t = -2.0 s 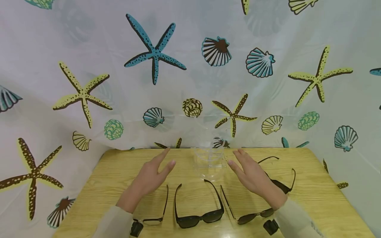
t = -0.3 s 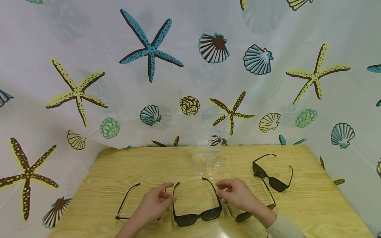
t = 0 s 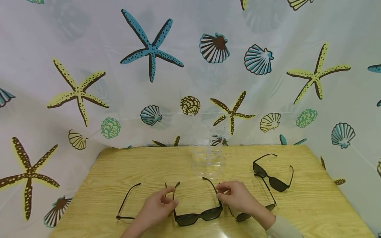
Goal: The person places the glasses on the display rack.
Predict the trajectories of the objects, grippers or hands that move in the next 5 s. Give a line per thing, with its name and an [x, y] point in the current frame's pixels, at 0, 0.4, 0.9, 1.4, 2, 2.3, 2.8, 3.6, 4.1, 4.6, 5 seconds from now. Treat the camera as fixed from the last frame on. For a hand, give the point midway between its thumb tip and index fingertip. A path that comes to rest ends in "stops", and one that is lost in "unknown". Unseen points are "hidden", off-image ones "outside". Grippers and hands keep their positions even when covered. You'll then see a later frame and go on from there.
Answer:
thick-framed black sunglasses: [199, 216] [199, 215] [200, 206] [206, 194] [210, 180] [210, 176] [211, 169] [209, 164] [210, 161] stops
left hand: [169, 186] [168, 192] [168, 182] [175, 171] [179, 160] [180, 156] [182, 153] [184, 152] stops
right hand: [203, 185] [202, 188] [205, 181] [211, 172] [213, 161] [213, 158] [213, 153] [209, 151] stops

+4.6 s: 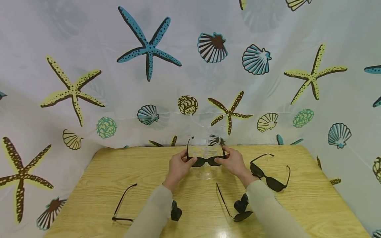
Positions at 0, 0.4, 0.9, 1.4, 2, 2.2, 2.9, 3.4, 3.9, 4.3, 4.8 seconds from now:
thin metal-framed sunglasses: [252, 212] [252, 212] [252, 212] [252, 212] [252, 212] [252, 212] [252, 212] [253, 211] [249, 209] [243, 202] [232, 195]
left hand: [182, 149] [182, 150] [181, 149] [183, 160] [203, 186] [208, 190] [218, 199] [220, 203] [215, 200] [208, 191] [199, 183]
right hand: [207, 149] [207, 149] [209, 149] [221, 153] [240, 174] [245, 180] [251, 186] [250, 189] [247, 188] [244, 185] [236, 177]

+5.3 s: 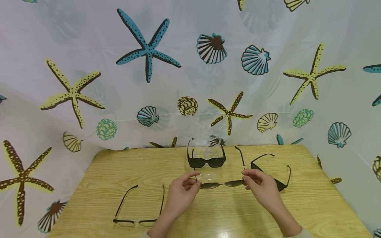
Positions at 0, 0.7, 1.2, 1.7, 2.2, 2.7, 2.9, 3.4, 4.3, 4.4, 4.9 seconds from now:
thin metal-framed sunglasses: [222, 184] [213, 169] [208, 164] [207, 159] [207, 157] [207, 154] stops
left hand: [190, 171] [182, 158] [180, 154] [180, 150] [179, 148] [179, 146] [180, 145] stops
right hand: [227, 168] [218, 157] [215, 153] [213, 150] [212, 147] stops

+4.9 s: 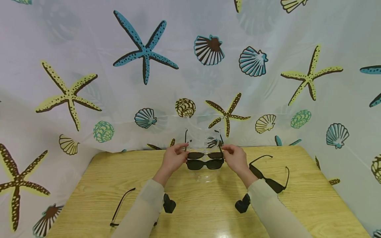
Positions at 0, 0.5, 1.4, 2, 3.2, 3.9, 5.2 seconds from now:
clear-lens eyeglasses: [117, 224] [117, 224] [117, 224] [117, 224] [117, 224] [117, 224] [132, 230]
left hand: [179, 145] [179, 145] [173, 149] [153, 164] [114, 195] [113, 201] [119, 202]
right hand: [210, 146] [211, 146] [214, 146] [202, 159] [165, 197] [152, 205] [153, 203]

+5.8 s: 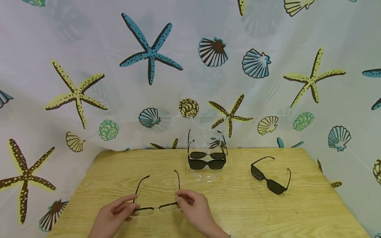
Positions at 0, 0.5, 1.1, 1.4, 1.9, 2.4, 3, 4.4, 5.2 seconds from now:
clear-lens eyeglasses: [157, 208] [169, 198] [183, 189] [189, 184] [195, 177] [199, 170] [203, 161] [208, 147] [208, 144]
left hand: [132, 190] [145, 181] [157, 171] [163, 167] [168, 161] [173, 155] [176, 147] [182, 136] [184, 135]
right hand: [167, 187] [179, 178] [193, 171] [198, 167] [204, 162] [208, 156] [210, 148] [212, 137] [210, 135]

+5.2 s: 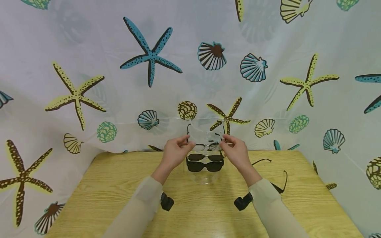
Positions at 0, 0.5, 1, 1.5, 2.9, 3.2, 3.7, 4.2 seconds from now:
left hand: [183, 137] [183, 137] [183, 137] [183, 137] [179, 141] [187, 154] [209, 165] [223, 165]
right hand: [208, 136] [208, 137] [208, 138] [208, 138] [212, 139] [220, 144] [241, 155] [256, 167]

